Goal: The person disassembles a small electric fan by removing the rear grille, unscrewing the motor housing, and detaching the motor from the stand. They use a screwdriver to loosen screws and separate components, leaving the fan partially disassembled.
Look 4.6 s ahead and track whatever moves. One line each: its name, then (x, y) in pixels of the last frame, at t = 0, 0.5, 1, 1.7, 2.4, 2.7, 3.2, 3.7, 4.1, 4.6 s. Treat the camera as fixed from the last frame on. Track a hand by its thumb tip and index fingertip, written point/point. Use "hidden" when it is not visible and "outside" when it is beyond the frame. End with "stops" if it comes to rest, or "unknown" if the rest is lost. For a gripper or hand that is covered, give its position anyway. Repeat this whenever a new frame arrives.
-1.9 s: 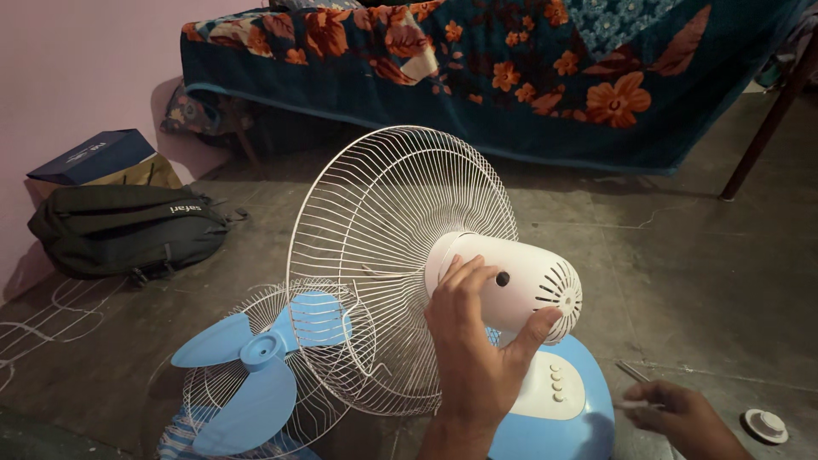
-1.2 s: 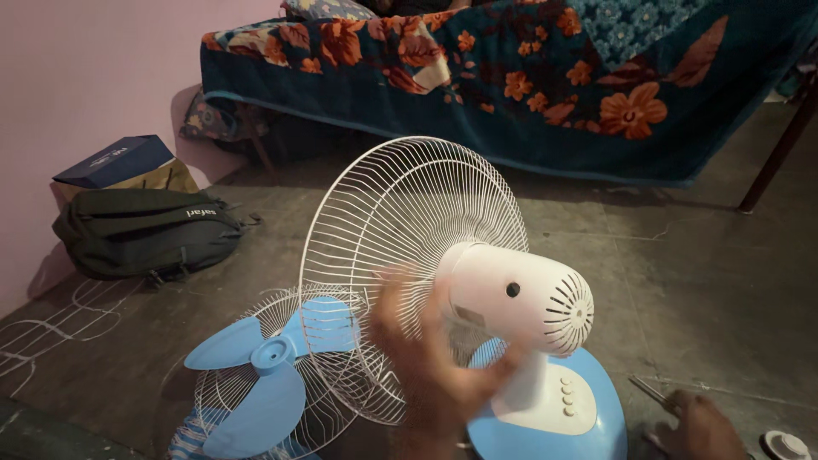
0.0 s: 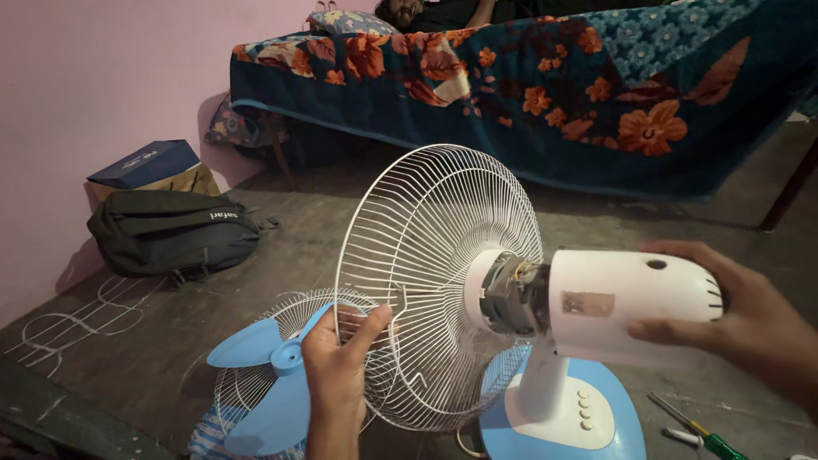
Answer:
white plastic motor cover: (634, 304) (735, 331) (748, 363) (733, 405) (734, 397) (731, 395) (734, 404) (735, 405) (717, 389) (715, 389)
left hand: (383, 312)/(367, 320) (373, 316)/(367, 315) (366, 312)/(362, 319) (357, 312)/(359, 316) (438, 321)/(373, 307) (610, 380)/(557, 341) (682, 451)/(645, 412) (719, 452)/(643, 414) outside/(641, 445) outside
right hand: (630, 325)/(646, 261) (752, 346)/(743, 295) (782, 371)/(766, 347) (751, 406)/(757, 401) (753, 403)/(761, 409) (753, 400)/(757, 394) (759, 396)/(728, 390) (747, 381)/(736, 391) (733, 365)/(738, 385) (741, 371)/(769, 402)

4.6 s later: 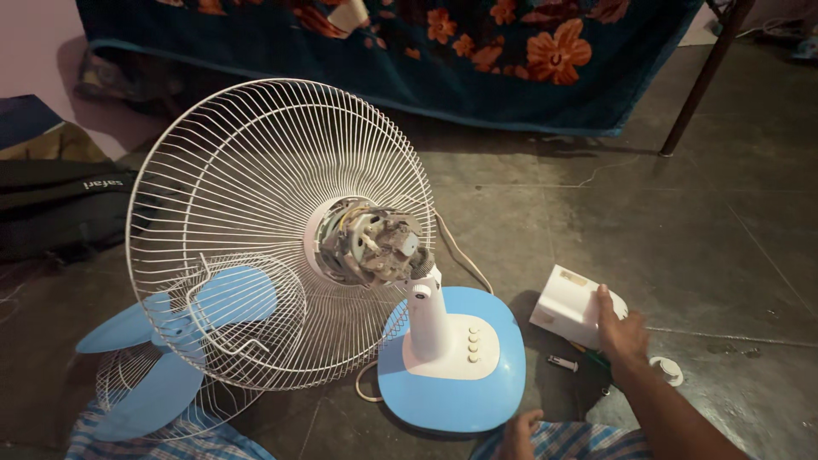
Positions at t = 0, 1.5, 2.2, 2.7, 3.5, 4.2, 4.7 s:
white plastic motor cover: (576, 308) (540, 320) stops
green-handled screwdriver: (593, 356) (573, 362) (538, 368) (423, 374) (392, 362) (360, 388) (354, 394)
left hand: (547, 427)/(539, 404) (342, 362)/(319, 340) (264, 353)/(224, 350) (212, 322)/(147, 321) (218, 324)/(152, 329) (222, 325)/(81, 346) (223, 333)/(158, 324)
right hand: (601, 288)/(627, 312) (589, 374)/(610, 365) (557, 367)/(559, 363) (449, 385)/(449, 390) (420, 358)/(403, 377) (393, 371)/(394, 380) (396, 371)/(380, 382)

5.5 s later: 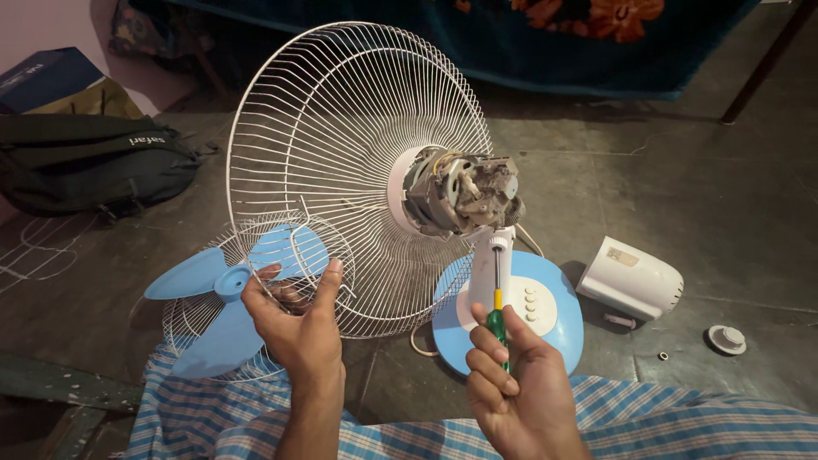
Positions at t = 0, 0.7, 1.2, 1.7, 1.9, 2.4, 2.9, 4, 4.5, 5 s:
green-handled screwdriver: (497, 312) (504, 310) (501, 305) (504, 314) (506, 315) (497, 310) (505, 303) (509, 295) (515, 298) (515, 289)
left hand: (336, 266)/(275, 256) (335, 263)/(273, 258) (334, 263)/(275, 255) (334, 265)/(269, 258) (332, 267)/(274, 265) (333, 269)/(271, 263) (347, 285)/(289, 274) (345, 289)/(288, 289) stops
right hand: (513, 312)/(477, 312) (496, 308)/(481, 327) (510, 301)/(495, 326) (493, 323)/(497, 342) (497, 320)/(486, 332) (512, 305)/(495, 332) (510, 297)/(485, 322) (523, 289)/(503, 312) (504, 297)/(511, 318) (528, 285)/(504, 299)

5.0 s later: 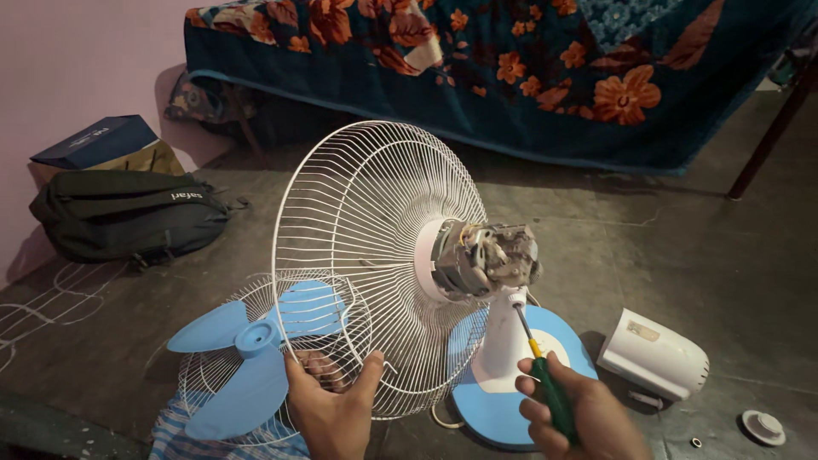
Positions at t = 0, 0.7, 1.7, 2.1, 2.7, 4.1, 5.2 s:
left hand: (378, 355)/(326, 357) (381, 349)/(319, 336) (383, 355)/(319, 342) (383, 356)/(322, 343) (383, 357)/(325, 345) stops
right hand: (553, 358)/(529, 371) (558, 360)/(519, 369) (554, 355)/(525, 369) (545, 359)/(517, 379) (560, 375)/(518, 369) (533, 367)/(542, 380) (565, 368)/(520, 374)

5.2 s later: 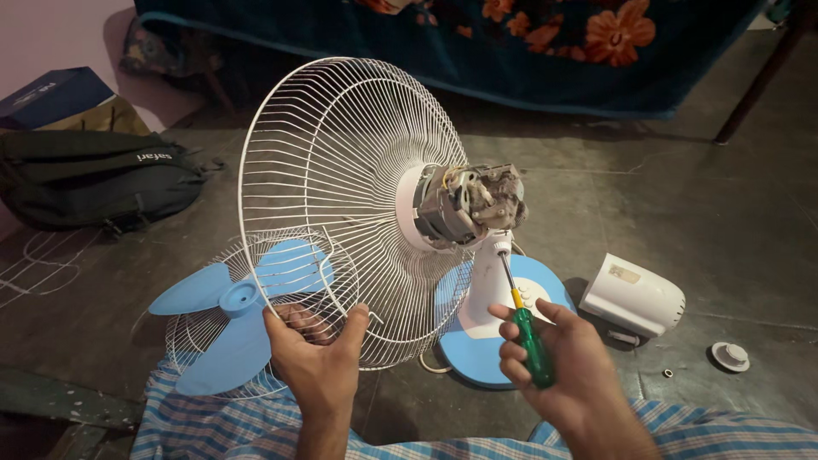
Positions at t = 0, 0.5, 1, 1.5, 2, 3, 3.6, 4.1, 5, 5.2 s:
green-handled screwdriver: (521, 312) (518, 310) (513, 311) (515, 311) (521, 309) (509, 308) (512, 316) (524, 309) (531, 284) (531, 270)
left hand: (363, 307)/(302, 298) (360, 306)/(306, 292) (360, 306)/(306, 293) (361, 307)/(302, 289) (360, 304)/(303, 300) (357, 308)/(301, 293) (360, 305)/(304, 294) (358, 309)/(302, 300) (359, 305)/(308, 315) (361, 306)/(308, 311)
right hand: (541, 306)/(498, 314) (502, 309)/(511, 323) (513, 298)/(492, 307) (510, 294)/(497, 300) (517, 309)/(523, 304) (500, 310)/(502, 302) (524, 312)/(504, 328) (505, 314)/(543, 313) (514, 263)/(494, 277) (521, 246)/(494, 264)

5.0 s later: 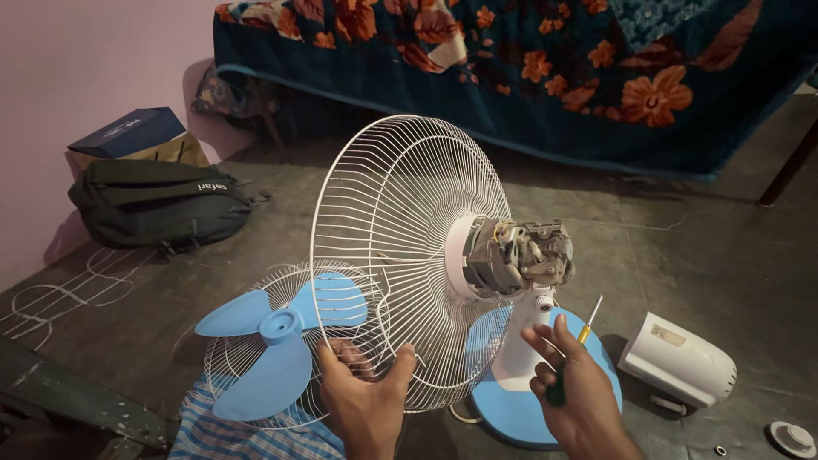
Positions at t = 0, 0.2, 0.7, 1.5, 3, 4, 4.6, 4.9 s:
white and blue table fan: (469, 257) (469, 260) (464, 261) (470, 261) (509, 250) (498, 248) (496, 255) (499, 266)
green-handled screwdriver: (579, 342) (579, 327) (573, 319) (597, 305) (531, 335) (540, 242) (495, 214) (487, 205)
left hand: (408, 348)/(359, 354) (411, 350)/(360, 351) (405, 347)/(355, 344) (415, 343)/(342, 336) (502, 310)/(492, 296) (482, 314)/(477, 298) (485, 313)/(481, 297) (481, 311)/(483, 294)
right hand: (561, 319)/(540, 330) (570, 303)/(540, 318) (545, 302)/(535, 313) (583, 312)/(576, 291) (490, 328)/(528, 332) (508, 239)/(529, 205) (454, 242)/(498, 210) (448, 244)/(500, 207)

